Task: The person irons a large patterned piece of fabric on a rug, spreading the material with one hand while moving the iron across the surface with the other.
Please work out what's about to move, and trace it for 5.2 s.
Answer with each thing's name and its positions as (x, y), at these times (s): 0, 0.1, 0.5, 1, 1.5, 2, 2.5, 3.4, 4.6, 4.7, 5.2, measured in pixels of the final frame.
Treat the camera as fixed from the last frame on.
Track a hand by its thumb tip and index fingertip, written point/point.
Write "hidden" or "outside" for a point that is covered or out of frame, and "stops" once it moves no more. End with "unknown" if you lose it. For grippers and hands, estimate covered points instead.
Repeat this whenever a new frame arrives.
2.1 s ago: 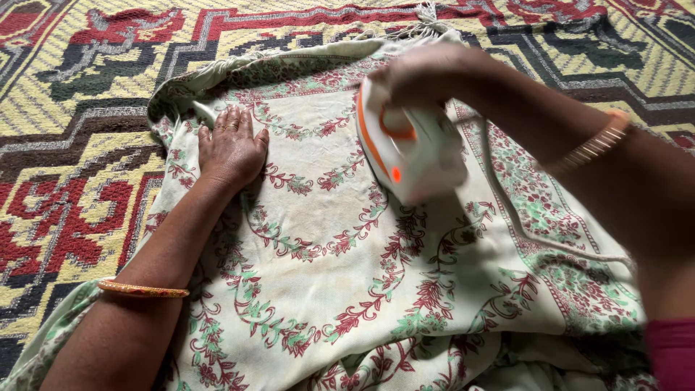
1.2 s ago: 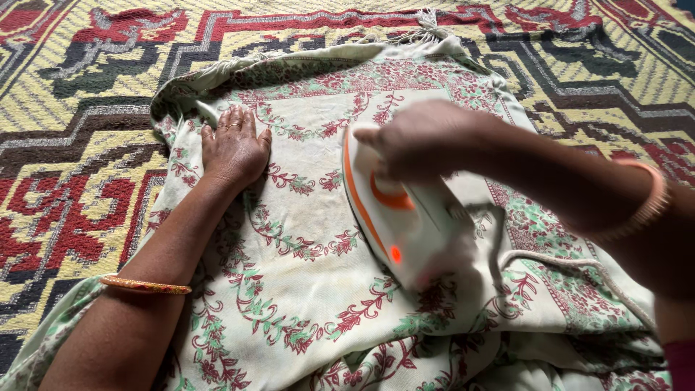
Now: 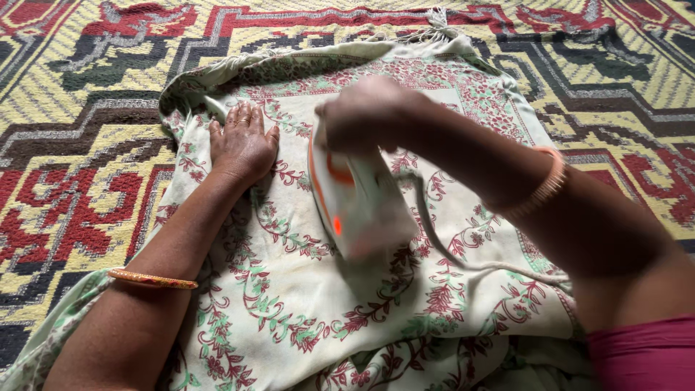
white and orange electric iron: (356, 190) (352, 156) (350, 122) (396, 217) (564, 168) (407, 232) (493, 232) (400, 120) (415, 75) (391, 77) (504, 74)
left hand: (274, 126)/(253, 104) (274, 127)/(254, 104) (275, 127)/(254, 105) (275, 126)/(255, 104) (278, 127)/(257, 104) (279, 127)/(258, 103) (278, 126)/(258, 103) (277, 127)/(257, 104) (331, 152)/(321, 123) stops
right hand: (332, 122)/(326, 94) (329, 98)/(325, 72) (327, 83)/(317, 58) (379, 190)/(329, 160) (556, 159)/(531, 125) (405, 237)/(361, 211) (486, 241)/(436, 206) (388, 108)/(370, 84) (388, 51)/(379, 26) (365, 61)/(352, 38) (480, 43)/(472, 32)

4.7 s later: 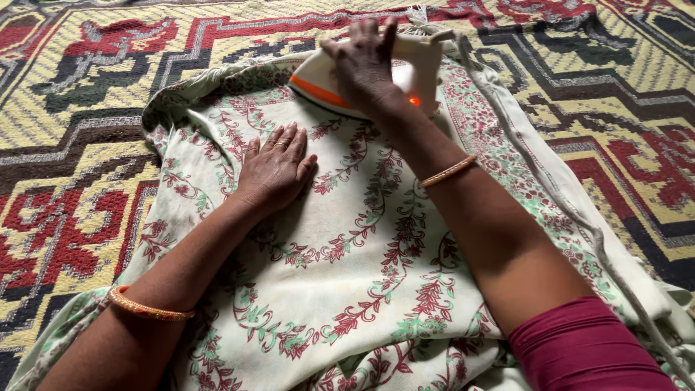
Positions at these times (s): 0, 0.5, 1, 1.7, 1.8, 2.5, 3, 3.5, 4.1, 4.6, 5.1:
white and orange electric iron: (371, 78) (484, 69) (419, 74) (407, 131) (402, 112) (388, 82) (421, 189) (430, 175) (388, 83) (409, 109) (409, 109)
left hand: (312, 158)/(300, 129) (310, 159)/(298, 129) (296, 148)/(283, 122) (268, 139)/(254, 116) stops
right hand: (344, 64)/(330, 42) (458, 40)/(449, 29) (397, 44)/(378, 37) (378, 132)/(355, 111) (366, 108)/(349, 88) (356, 68)/(340, 49) (401, 198)/(368, 178) (405, 180)/(380, 162) (370, 54)/(354, 34) (413, 34)/(420, 50) (515, 215)/(508, 203)

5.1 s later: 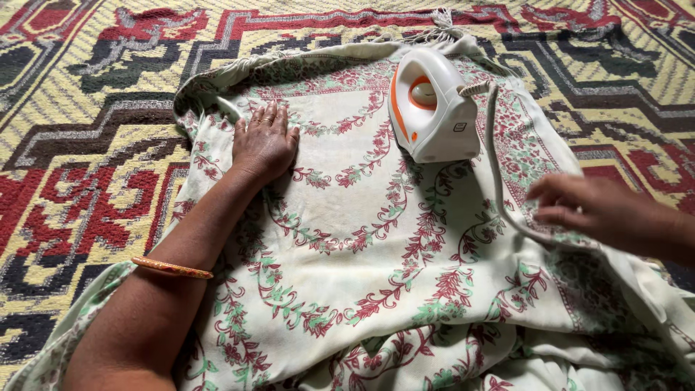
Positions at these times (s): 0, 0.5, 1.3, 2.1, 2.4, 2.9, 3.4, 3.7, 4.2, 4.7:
white and orange electric iron: (432, 106) (432, 106) (432, 106) (432, 106) (428, 120) (417, 180) (374, 89) (385, 162) (408, 207) (382, 83)
left hand: (293, 128)/(280, 105) (293, 128)/(279, 105) (292, 130)/(279, 107) (298, 131)/(280, 110) (310, 135)/(295, 111) (325, 144)/(311, 117) (322, 141)/(309, 116) (306, 132)/(293, 108) stops
right hand: (536, 215)/(528, 203) (564, 273)/(565, 265) (577, 301)/(566, 277) (463, 93)/(454, 66) (433, 88)/(422, 59) (403, 157)/(397, 114) (361, 66)/(358, 40) (370, 133)/(369, 105) (401, 173)/(389, 136) (368, 54)/(365, 32)

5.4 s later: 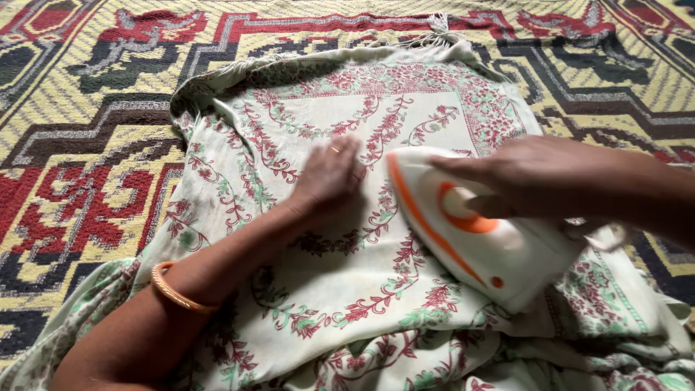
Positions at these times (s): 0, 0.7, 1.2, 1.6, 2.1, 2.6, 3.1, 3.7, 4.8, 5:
white and orange electric iron: (478, 226) (428, 87) (477, 174) (537, 146) (513, 104) (575, 210) (577, 115) (618, 99) stops
pale green floral fringed shawl: (364, 239) (364, 239) (364, 239) (364, 239) (364, 239) (364, 239) (364, 239) (387, 225) (403, 265) (408, 262)
left hand: (357, 164)/(351, 141) (357, 146)/(339, 124) (315, 129)/(298, 109) (313, 130)/(296, 110) (314, 130)/(297, 109) (314, 130)/(297, 111) (313, 130)/(297, 110) (293, 166)/(282, 164) (305, 328)/(295, 320) (323, 241)/(339, 241)
right hand: (464, 214)/(425, 175) (435, 62)/(419, 39) (469, 158)/(456, 147) (532, 139)/(539, 115) (512, 97)/(511, 65) (557, 204)/(552, 179) (576, 118)/(583, 84) (546, 171)/(564, 164) (641, 285)/(646, 285) (634, 222)/(640, 225)

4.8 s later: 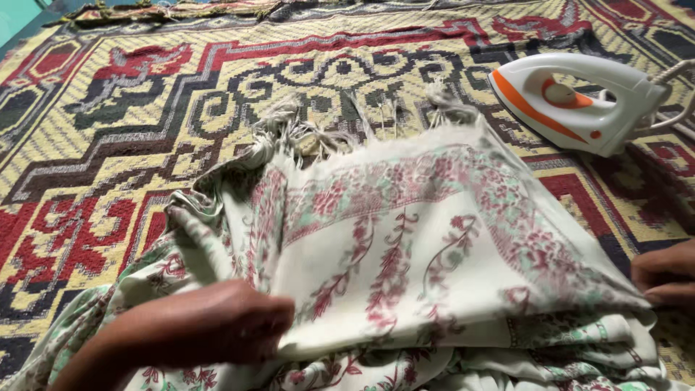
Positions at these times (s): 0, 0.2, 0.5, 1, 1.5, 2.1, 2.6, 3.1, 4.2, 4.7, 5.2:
white and orange electric iron: (573, 101) (573, 101) (573, 101) (573, 101) (573, 101) (578, 100) (553, 144) (518, 155) (550, 150) (655, 298) (655, 301)
pale green floral fringed shawl: (375, 277) (379, 274) (379, 274) (372, 261) (372, 265) (375, 266) (375, 266) (375, 266) (375, 266) (358, 277) (367, 281)
left hand: (267, 345)/(256, 337) (282, 257)/(302, 257) (316, 148)/(325, 137) (247, 92)/(248, 98) (389, 184)/(391, 154) (385, 177)/(387, 148) (383, 178)/(383, 149) (376, 180)/(374, 149) (375, 175)/(372, 145) (484, 132)/(513, 133) (549, 168)/(537, 172)
right hand: (627, 289)/(633, 289) (617, 224)/(624, 227) (500, 116)/(501, 115) (511, 95)/(513, 94) (504, 127)/(497, 126) (584, 76)/(594, 56) (565, 117)/(542, 86) (524, 139)/(503, 105) (538, 128)/(548, 115) (663, 285)/(659, 229) (668, 288)/(664, 235)

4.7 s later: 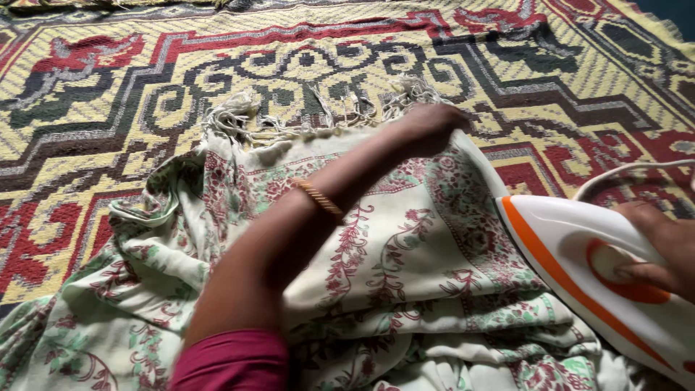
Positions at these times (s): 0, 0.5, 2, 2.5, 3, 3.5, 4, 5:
white and orange electric iron: (608, 277) (607, 280) (531, 154) (567, 202) (502, 127) (514, 143) (380, 142) (548, 206)
pale green floral fringed shawl: (331, 272) (341, 275) (349, 263) (348, 266) (357, 266) (357, 266) (351, 267) (347, 269)
left hand: (449, 124)/(476, 125) (511, 158)/(501, 162) (307, 158)/(281, 120) (231, 111)/(234, 108) (345, 187)/(345, 157) (287, 177)/(285, 148) (255, 153)/(257, 139) (323, 201)/(318, 166)
right hand: (615, 264)/(611, 212) (619, 267)/(615, 217) (517, 129)/(514, 94) (556, 177)/(548, 133) (489, 104)/(483, 70) (514, 139)/(489, 105) (382, 141)/(358, 104) (548, 208)/(514, 165)

